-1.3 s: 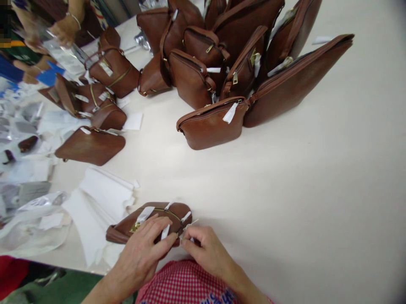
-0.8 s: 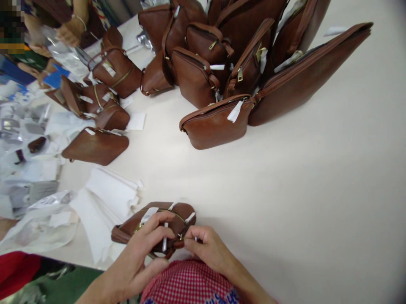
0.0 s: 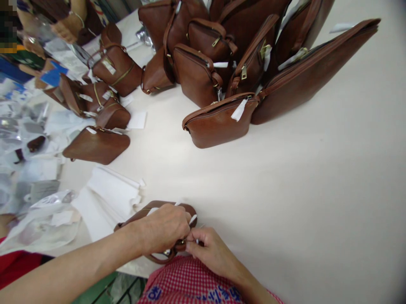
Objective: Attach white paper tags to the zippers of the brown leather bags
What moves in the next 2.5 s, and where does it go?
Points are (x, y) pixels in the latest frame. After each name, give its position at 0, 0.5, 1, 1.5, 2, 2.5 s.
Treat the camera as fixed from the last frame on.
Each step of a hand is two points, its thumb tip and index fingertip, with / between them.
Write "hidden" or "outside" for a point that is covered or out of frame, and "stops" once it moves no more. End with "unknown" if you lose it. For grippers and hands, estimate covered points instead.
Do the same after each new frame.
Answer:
small brown leather bag: (156, 225) (153, 227) (150, 227) (149, 228) (145, 231) (144, 235)
white paper tag: (197, 241) (195, 240) (195, 233) (192, 230) (186, 231) (185, 237)
left hand: (177, 235)/(174, 240) (172, 241)/(173, 244) (176, 242)/(172, 247) (172, 245)/(167, 248) (166, 261)/(172, 248) (161, 266)/(167, 268)
right hand: (192, 250)/(193, 255) (187, 251)/(187, 259) (184, 254)/(183, 263) (182, 255)/(181, 263) (178, 260)/(178, 268) (182, 257)/(186, 266)

